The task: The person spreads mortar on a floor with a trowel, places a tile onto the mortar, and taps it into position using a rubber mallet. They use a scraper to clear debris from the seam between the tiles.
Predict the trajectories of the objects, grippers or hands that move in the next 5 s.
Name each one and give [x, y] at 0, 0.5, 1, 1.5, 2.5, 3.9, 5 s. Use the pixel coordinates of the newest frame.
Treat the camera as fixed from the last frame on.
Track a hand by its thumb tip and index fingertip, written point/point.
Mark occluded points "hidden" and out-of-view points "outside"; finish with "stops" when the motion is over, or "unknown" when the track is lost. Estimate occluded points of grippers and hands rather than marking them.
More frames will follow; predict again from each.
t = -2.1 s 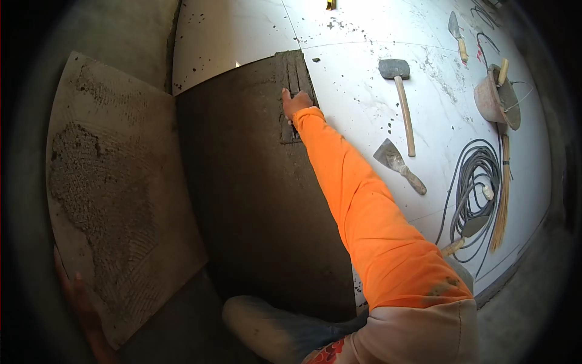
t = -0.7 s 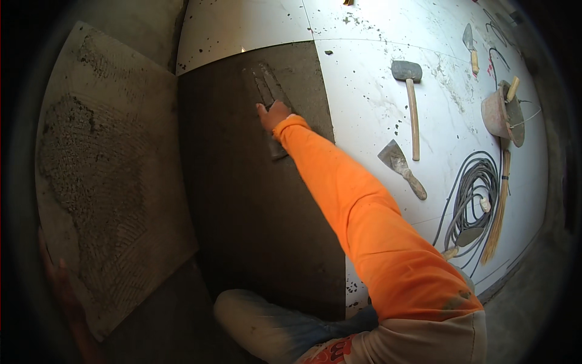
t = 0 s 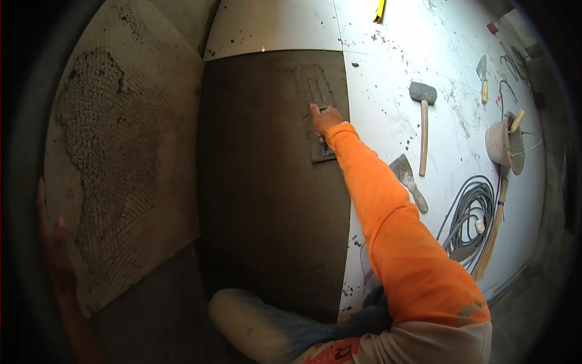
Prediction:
rectangular steel trowel: [317, 113] [302, 94] [329, 94] [336, 133] [468, 216] hidden hidden
large white marble-look tile: [127, 150] [129, 136] [128, 140] [131, 147] [132, 178] [274, 137] [279, 131]
left hand: [57, 216]/[40, 183] [59, 220]/[42, 183] [60, 210]/[43, 181] [67, 195]/[49, 167] [84, 172]/[81, 142] [341, 190]/[344, 165] [313, 184]/[299, 165]
right hand: [311, 104]/[320, 120] [287, 87]/[294, 101] [316, 82]/[329, 92] [329, 125]/[345, 133] [468, 227]/[473, 221] [363, 162]/[366, 156] [317, 145]/[323, 123]

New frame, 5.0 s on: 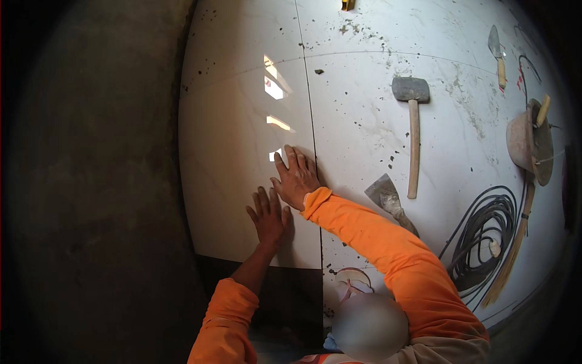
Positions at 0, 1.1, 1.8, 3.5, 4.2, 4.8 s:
rubber mallet with wooden handle: [414, 117] [421, 113] [272, 155] [231, 263] [227, 268] [231, 212]
left hand: [287, 210]/[272, 193] [232, 152]/[216, 137] [262, 205]/[249, 183] [202, 211]/[194, 217] [199, 214]/[198, 221] [199, 215]/[199, 218]
right hand: [274, 179]/[279, 154] [416, 141]/[428, 146] [274, 193]/[292, 200] [261, 275]/[281, 271] [250, 282]/[272, 272] [231, 246]/[256, 237]

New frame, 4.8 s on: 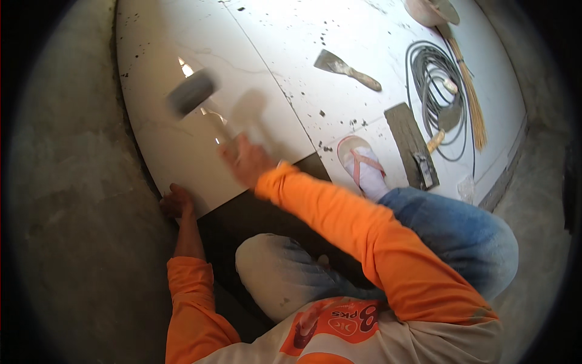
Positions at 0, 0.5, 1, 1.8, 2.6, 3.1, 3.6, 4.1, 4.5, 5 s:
rubber mallet with wooden handle: [207, 111] [187, 125] [153, 88] [205, 33] [196, 43] [240, 52] [248, 71] [214, 64] [202, 76] [225, 66]
left hand: [173, 186]/[174, 196] [176, 191]/[171, 199] [225, 102]/[200, 103] [193, 61]/[179, 50] [173, 69]/[165, 57] [183, 61]/[173, 50] [163, 63]/[146, 61] unknown
right hand: [218, 150]/[239, 143] [211, 136]/[233, 137] [188, 86]/[199, 73] [215, 37]/[232, 36] [209, 29]/[234, 32] [261, 43]/[273, 42] [260, 74]/[273, 70] [224, 63]/[231, 61] [218, 56]/[219, 59] [238, 54]/[236, 55]

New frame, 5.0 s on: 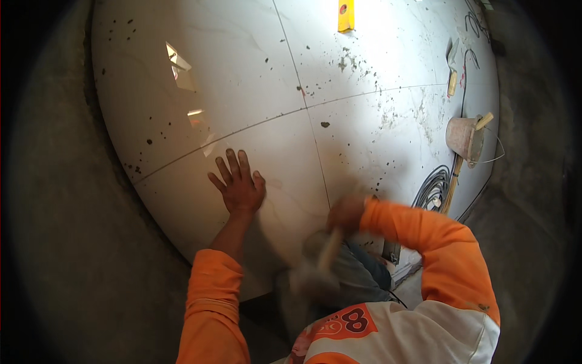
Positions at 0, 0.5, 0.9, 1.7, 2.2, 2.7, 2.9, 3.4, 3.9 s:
rubber mallet with wooden handle: [324, 264] [294, 219] [302, 193] [298, 182] [357, 206] [306, 204] [335, 232] [325, 254] [310, 210]
left hand: [256, 174]/[240, 152] [249, 183]/[236, 164] unknown
right hand: [332, 246]/[326, 241] [325, 207]/[326, 205] [337, 208]/[336, 202] [317, 208]/[324, 203] [314, 230]/[314, 218] [287, 236]/[292, 237] [289, 240]/[289, 244] [322, 234]/[319, 225] [318, 212]/[319, 205]

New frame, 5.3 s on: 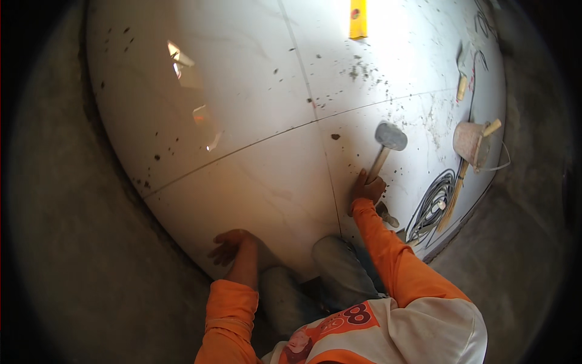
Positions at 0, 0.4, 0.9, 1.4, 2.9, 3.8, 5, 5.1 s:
rubber mallet with wooden handle: [384, 153] [378, 153] [374, 144] [403, 161] [342, 265] [312, 246] [331, 222] [332, 252]
left hand: [217, 243]/[213, 257] [206, 227]/[188, 233] [319, 68]/[315, 38] [248, 152]/[227, 127] [239, 172]/[212, 154] unknown
right hand: [364, 170]/[374, 179] [359, 179]/[375, 174] [353, 174]/[371, 170] [378, 190]/[373, 193] [288, 257]/[290, 262] [292, 258]/[291, 259] [300, 250]/[299, 252] [303, 258]/[300, 259]

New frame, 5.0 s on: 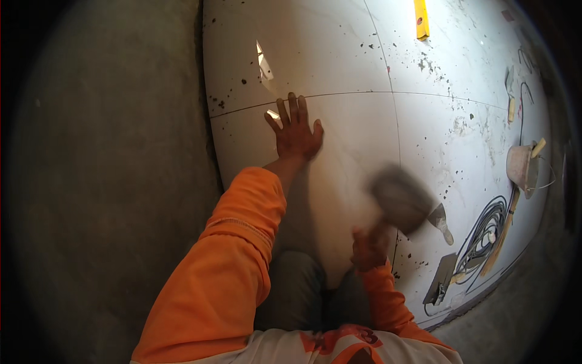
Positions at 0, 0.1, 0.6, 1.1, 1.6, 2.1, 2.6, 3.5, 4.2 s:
rubber mallet with wooden handle: [391, 213] [388, 245] [383, 264] [390, 269] [382, 245] [393, 264] [398, 268] [360, 237] [359, 220]
right hand: [351, 239]/[349, 244] [355, 246]/[349, 248] [344, 254]/[339, 262] [336, 253]/[336, 259] [342, 243]/[338, 251] [345, 257]/[341, 256] [351, 254]/[346, 264] [344, 252]/[342, 263] [350, 242]/[345, 253]

